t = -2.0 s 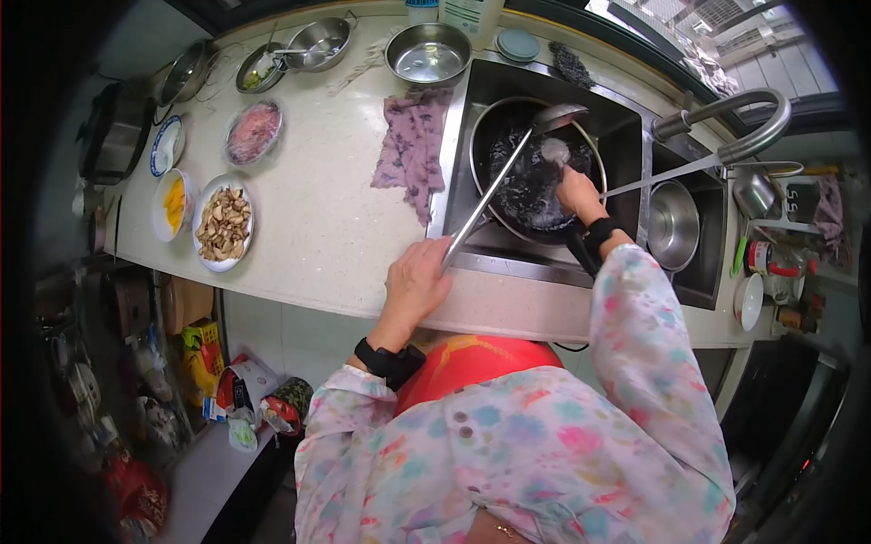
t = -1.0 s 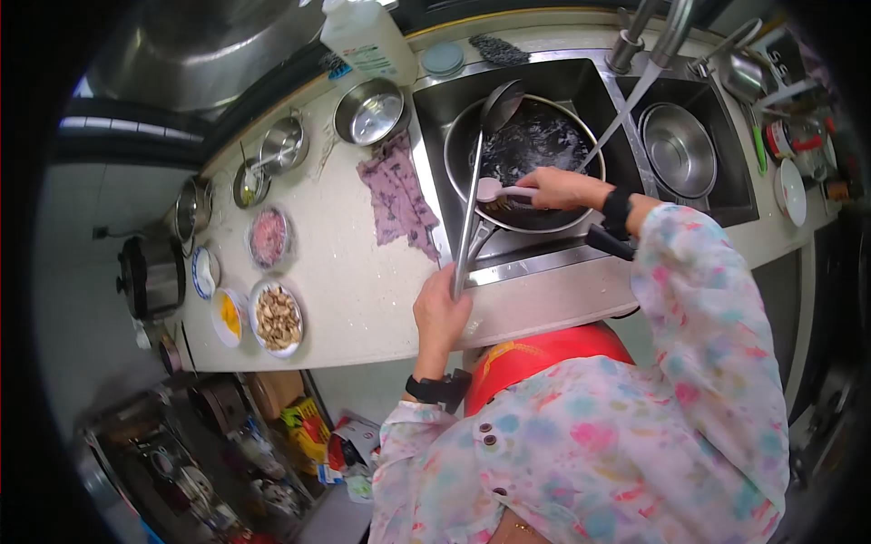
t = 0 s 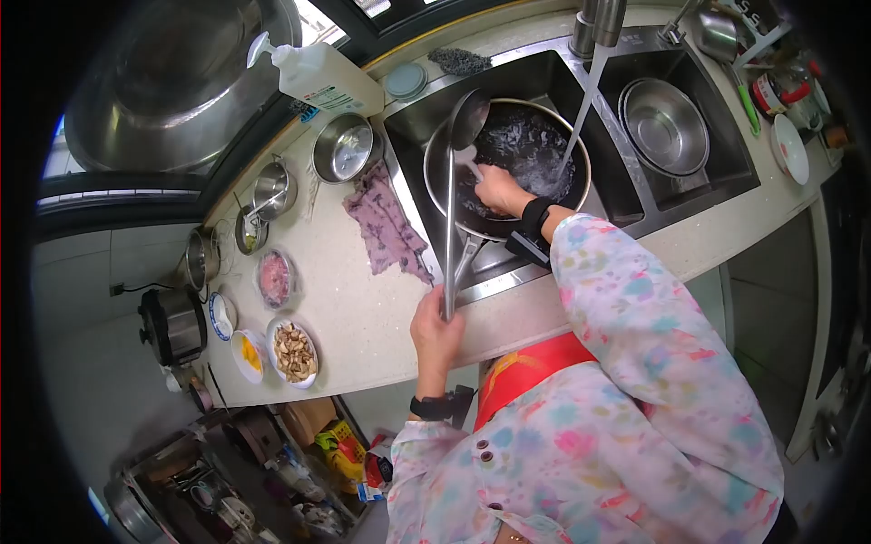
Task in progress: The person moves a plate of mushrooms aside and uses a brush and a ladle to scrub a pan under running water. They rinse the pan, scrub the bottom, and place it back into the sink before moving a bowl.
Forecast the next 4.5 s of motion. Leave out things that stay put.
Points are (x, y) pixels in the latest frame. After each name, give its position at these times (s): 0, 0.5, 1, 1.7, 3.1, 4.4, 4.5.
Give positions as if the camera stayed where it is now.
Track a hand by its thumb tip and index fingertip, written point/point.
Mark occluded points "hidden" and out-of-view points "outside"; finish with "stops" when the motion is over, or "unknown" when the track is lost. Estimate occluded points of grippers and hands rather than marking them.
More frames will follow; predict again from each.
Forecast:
long steel ladle: (450, 188) (451, 191) (455, 198) (511, 257) (624, 224) (567, 206) (551, 209)
pink dish brush: (472, 165) (475, 153) (544, 204) (540, 188) (605, 199) (568, 190) (552, 196)
left hand: (454, 313)/(443, 288) (452, 315)/(442, 287) (456, 310)/(445, 283) (501, 299)/(504, 297) (568, 227)/(586, 222) (499, 292)/(483, 272) (520, 267)/(514, 261)
right hand: (482, 185)/(477, 180) (474, 170)/(472, 171) (571, 218)/(557, 201) (552, 205)/(547, 191) (644, 260)/(632, 245) (568, 235)/(580, 229) (550, 238)/(560, 236)

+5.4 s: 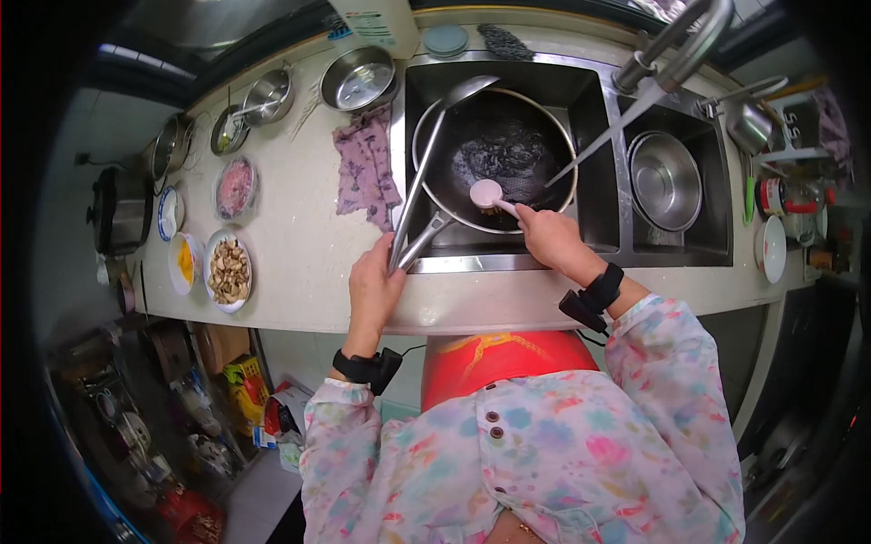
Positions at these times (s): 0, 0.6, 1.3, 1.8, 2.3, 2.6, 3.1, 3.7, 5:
black frying pan with steel handle: (494, 162) (497, 162) (500, 160) (509, 162) stops
long steel ladle: (425, 160) (433, 163) (449, 157) (461, 159) (460, 166) (461, 165) (465, 163) (464, 154) (473, 152)
pink dish brush: (504, 204) (475, 148) (479, 140) (529, 196) (478, 203) (557, 209) (521, 204) (498, 133) (483, 184)
left hand: (396, 268)/(392, 237) (403, 266)/(400, 237) (408, 264)/(409, 233) (414, 260)/(416, 230) stops
right hand: (523, 222)/(526, 217) (496, 173)/(489, 157) (485, 169)/(485, 152) (538, 221)/(536, 205) (494, 231)/(493, 204) (580, 228)/(569, 211) (547, 231)/(542, 209) (504, 159)/(509, 154) (510, 217)/(503, 191)

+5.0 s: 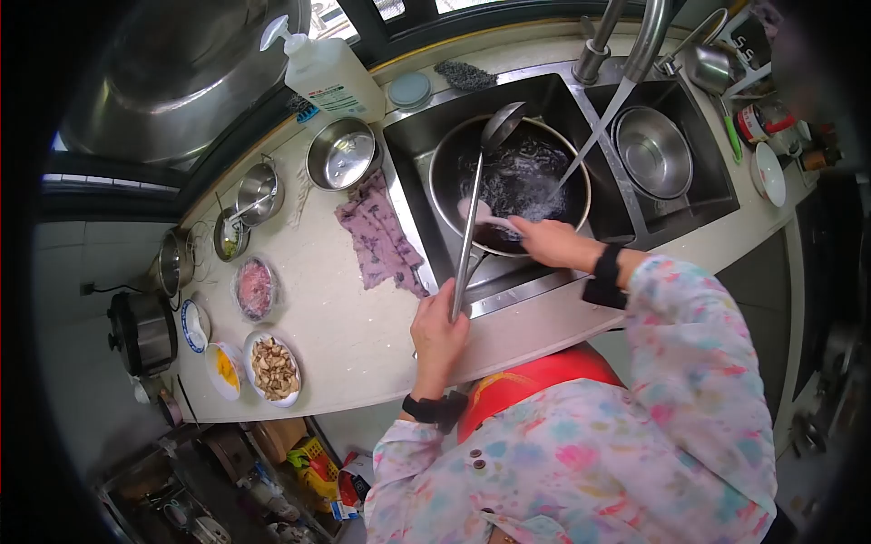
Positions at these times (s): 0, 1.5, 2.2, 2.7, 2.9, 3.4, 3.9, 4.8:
long steel ladle: (476, 194) (479, 202) (481, 203) (486, 209) (488, 220) (525, 272) (528, 252) (472, 229)
pink dish brush: (493, 219) (563, 206) (562, 201) (571, 219) (576, 187) (536, 197) (552, 206) (548, 239)
left hand: (457, 313)/(450, 280) (460, 315)/(453, 282) (461, 315)/(456, 282) (460, 318)/(457, 283) (463, 320)/(458, 283) (520, 317)/(516, 293) (527, 288)/(514, 271) (472, 318)/(463, 282)
right hand: (527, 242)/(513, 220) (589, 221)/(582, 212) (585, 213)/(581, 207) (606, 226)/(594, 221) (598, 206)/(590, 195) (552, 217)/(550, 207) (574, 227)/(561, 216) (575, 254)/(563, 247)

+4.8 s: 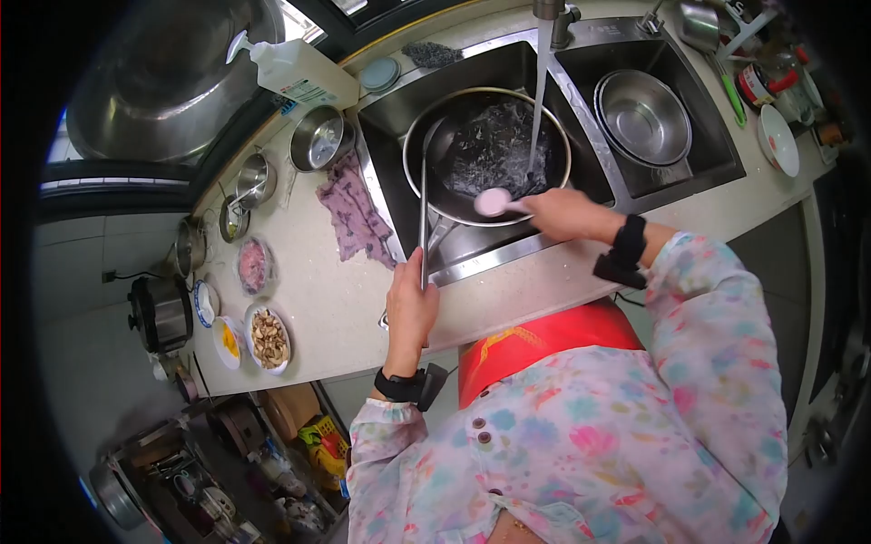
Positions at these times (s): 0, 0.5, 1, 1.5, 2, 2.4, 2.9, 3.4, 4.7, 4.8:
black frying pan with steel handle: (486, 158) (486, 158) (489, 158) (489, 158) (491, 157) (486, 155) (484, 158) (474, 161) (482, 138) (477, 129)
long steel ladle: (425, 197) (431, 209) (463, 254) (457, 243) (438, 214) (403, 214) (405, 205) (455, 230) (593, 194) (593, 193)
pink dish brush: (512, 205) (523, 208) (563, 175) (560, 178) (541, 195) (556, 153) (460, 194) (495, 181) (562, 192) (564, 197)
left hand: (427, 285)/(418, 249) (429, 299)/(422, 264) (438, 338)/(440, 296) (440, 318)/(437, 278) (422, 299)/(422, 261) (405, 298)/(393, 263) (417, 287)/(399, 252) (461, 271)/(455, 248) (498, 191)/(510, 197) (521, 194)/(525, 201)
right hand: (540, 220)/(530, 213) (561, 223)/(551, 207) (604, 200)/(591, 183) (593, 204)/(584, 182) (565, 211)/(557, 197) (582, 173)/(573, 158) (489, 203)/(479, 198) (516, 228)/(522, 223) (617, 242)/(607, 224) (618, 242)/(608, 223)

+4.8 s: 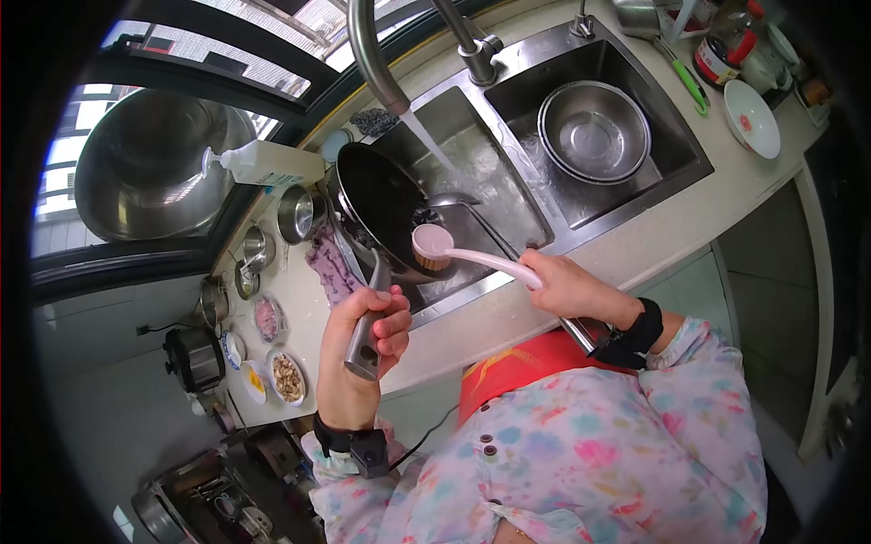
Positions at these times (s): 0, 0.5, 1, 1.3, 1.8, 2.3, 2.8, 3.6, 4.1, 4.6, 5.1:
black frying pan with steel handle: (391, 212) (427, 215) (425, 223) (425, 223) (425, 223) (423, 220) (428, 214) (434, 211) stops
long steel ladle: (506, 246) (528, 266) (440, 261) (421, 265) (354, 270) (361, 276) (359, 269) (372, 256) (373, 254) (389, 275) (404, 269)
pink dish brush: (476, 256) (480, 218) (416, 252) (390, 269) (462, 242) (455, 241) (455, 203) (434, 243) (416, 234) (479, 235) (485, 229)
left hand: (384, 294)/(395, 294) (392, 330)/(410, 318) (376, 360)/(388, 346) (423, 316)/(434, 301) (362, 343)/(350, 319) (376, 346)/(364, 322) (378, 339)/(365, 316) (382, 339)/(370, 313) (383, 340)/(371, 315) (412, 331)/(411, 311) (434, 314)/(417, 295)
right hand: (534, 289)/(525, 271) (518, 268)/(521, 254) (436, 295)/(448, 287) (419, 298)/(435, 285) (488, 252)/(479, 239) (475, 255)/(472, 244) (467, 221)/(467, 207) (456, 256)/(451, 245) (440, 241)/(434, 235) (501, 253)/(498, 232) (509, 238)/(503, 224)

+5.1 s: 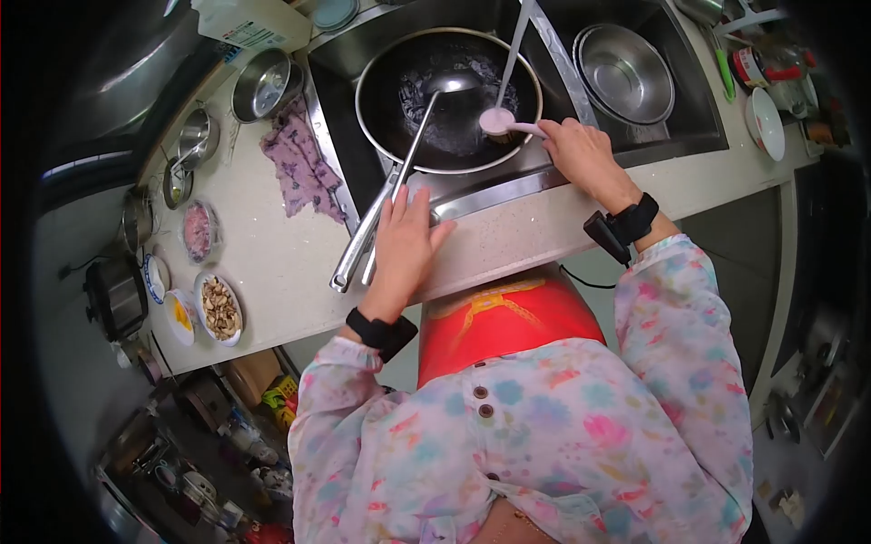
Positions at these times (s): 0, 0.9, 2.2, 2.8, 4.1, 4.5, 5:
long steel ladle: (411, 156) (418, 132) (354, 111) (379, 103) (386, 107) (388, 108) (379, 105)
pink dish brush: (521, 128) (461, 103) (409, 88) (436, 64) (441, 89) (408, 105) (422, 136)
left hand: (442, 218)/(422, 192) (392, 196)/(387, 192) (364, 219)/(351, 222) (375, 221)/(359, 219) stops
right hand: (550, 144)/(543, 127) (492, 117)/(484, 104) (415, 106)/(418, 105) (432, 81)/(438, 79) (463, 114)/(453, 100) (439, 126)/(423, 110) (450, 147)/(427, 134)

